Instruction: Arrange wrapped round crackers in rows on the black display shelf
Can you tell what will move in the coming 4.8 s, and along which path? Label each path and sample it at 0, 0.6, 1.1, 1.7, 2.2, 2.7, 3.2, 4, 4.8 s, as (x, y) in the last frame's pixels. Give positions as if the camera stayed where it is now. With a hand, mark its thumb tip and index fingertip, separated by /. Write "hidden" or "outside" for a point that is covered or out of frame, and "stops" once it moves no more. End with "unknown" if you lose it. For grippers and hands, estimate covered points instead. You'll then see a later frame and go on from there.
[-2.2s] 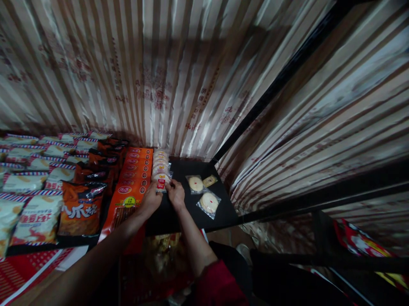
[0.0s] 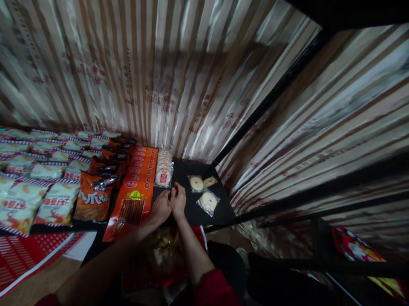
wrapped round cracker with red label: hidden hidden hidden hidden hidden hidden hidden (175, 247) (179, 232)
left hand: (167, 200)/(170, 190) (170, 235)/(176, 222) (157, 256)/(162, 246) (143, 243)/(147, 237) (148, 234)/(148, 231) (155, 235)/(154, 228) (163, 245)/(164, 239) (165, 250)/(167, 248) (173, 238)/(171, 232)
right hand: (174, 188)/(174, 183) (177, 221)/(170, 212) (159, 246)/(151, 240) (150, 249)/(145, 241) (149, 247)/(151, 233) (158, 243)/(156, 233) (165, 246)/(162, 236) (179, 243)/(174, 245) (179, 218)/(180, 222)

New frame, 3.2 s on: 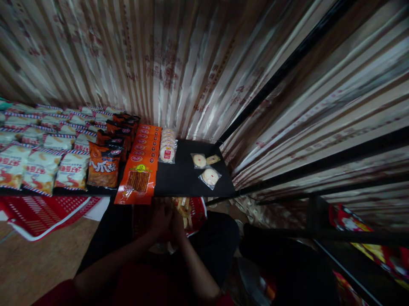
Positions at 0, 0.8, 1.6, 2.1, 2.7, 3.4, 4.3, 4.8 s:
wrapped round cracker with red label: hidden (179, 212) (182, 200) (175, 189) (174, 181) (170, 172) (169, 163) (169, 161)
left hand: (169, 212)/(170, 207) (170, 215)/(172, 213) (177, 204)/(176, 200) (171, 191)/(169, 190) (168, 188)/(167, 179) (166, 179)/(164, 170) (168, 171)/(165, 160) (169, 169)/(166, 160)
right hand: (170, 213)/(168, 205) (183, 210)/(178, 211) (182, 188)/(183, 192) (184, 185)/(181, 189) (180, 183)/(178, 183) (178, 173)/(176, 171) (174, 162)/(175, 159) (174, 161)/(176, 157)

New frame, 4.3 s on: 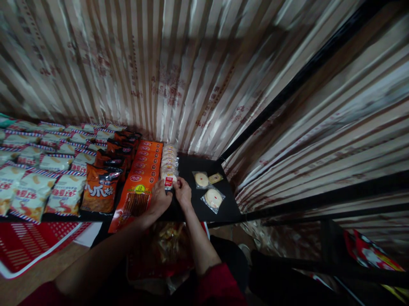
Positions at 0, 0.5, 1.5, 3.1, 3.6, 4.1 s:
right hand: (174, 182)/(175, 178) (174, 181)/(176, 176) (174, 180)/(176, 175) (176, 252)/(170, 242) (166, 243)/(163, 235) unknown

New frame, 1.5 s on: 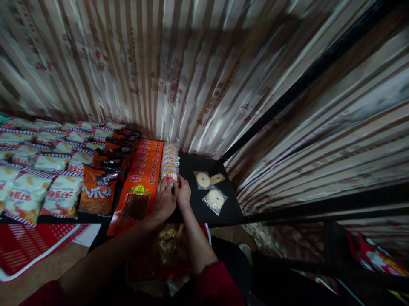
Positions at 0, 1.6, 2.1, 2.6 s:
right hand: (175, 181)/(177, 175) (176, 253)/(170, 243) (166, 245)/(163, 236) unknown

